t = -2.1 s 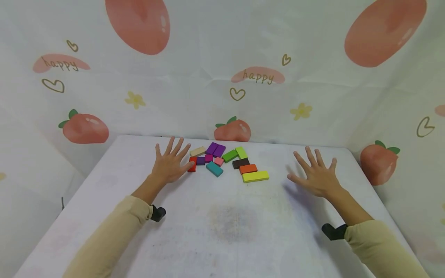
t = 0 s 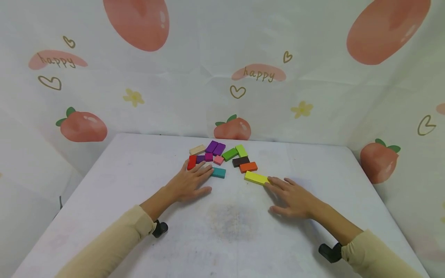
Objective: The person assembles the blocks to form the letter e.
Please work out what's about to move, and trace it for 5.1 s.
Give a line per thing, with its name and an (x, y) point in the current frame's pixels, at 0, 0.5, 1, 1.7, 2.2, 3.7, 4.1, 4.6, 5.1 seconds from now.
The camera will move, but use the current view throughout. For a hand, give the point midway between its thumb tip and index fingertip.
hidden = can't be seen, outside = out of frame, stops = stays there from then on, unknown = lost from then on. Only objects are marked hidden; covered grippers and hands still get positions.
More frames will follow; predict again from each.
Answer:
teal block: (218, 172) (227, 177) (229, 178) (231, 179) (234, 183) (244, 206) stops
long yellow block: (257, 178) (257, 179) (257, 179) (256, 183) (260, 193) (267, 207) stops
left hand: (210, 181) (219, 186) unknown
right hand: (266, 198) (264, 198) (264, 200) (266, 206) (272, 216) (280, 228) stops

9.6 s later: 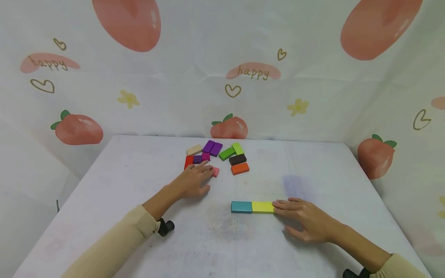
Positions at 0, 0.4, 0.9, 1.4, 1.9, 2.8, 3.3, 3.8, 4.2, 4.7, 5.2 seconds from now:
small pink block: (215, 171) (217, 179) (219, 192) (223, 203) (226, 205) stops
left hand: (210, 180) (214, 191) (215, 204) (218, 215) (221, 218) unknown

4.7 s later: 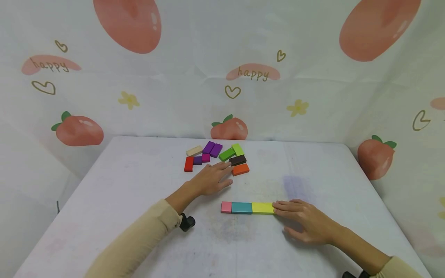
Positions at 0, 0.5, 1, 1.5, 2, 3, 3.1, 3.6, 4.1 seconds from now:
orange block: (240, 169) (243, 170) (253, 176) (260, 182) (264, 185) (269, 187) (270, 187) (274, 190) (276, 193)
left hand: (231, 177) (237, 180) (247, 186) (254, 192) (257, 194) (252, 221) stops
right hand: (277, 222) (278, 222) (278, 223) (278, 223) (275, 210) (279, 198) (280, 198) (284, 203) (285, 206)

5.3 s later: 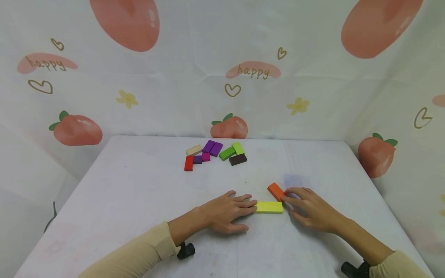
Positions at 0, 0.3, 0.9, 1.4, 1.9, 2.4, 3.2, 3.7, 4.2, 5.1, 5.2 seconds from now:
dark brown block: (238, 160) (238, 160) (238, 160) (238, 160) (238, 160) (240, 159) (243, 165) (251, 171) (258, 177) stops
left hand: (252, 221) (252, 220) (253, 220) (250, 204) (234, 169) (235, 169) (236, 172) (242, 177) (248, 180) (250, 185) (251, 185)
right hand: (286, 208) (284, 212) (284, 221) stops

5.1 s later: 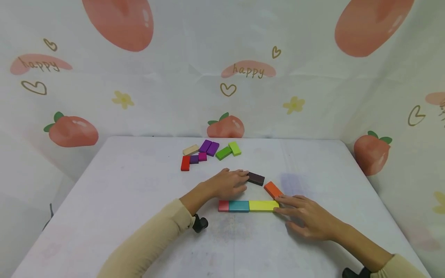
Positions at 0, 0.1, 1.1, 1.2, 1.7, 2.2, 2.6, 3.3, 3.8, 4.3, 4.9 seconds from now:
lime green block: (235, 148) (235, 148) (235, 148) (235, 148) (235, 148) (235, 148) (235, 148) (236, 149) (239, 157) (240, 163) (238, 163)

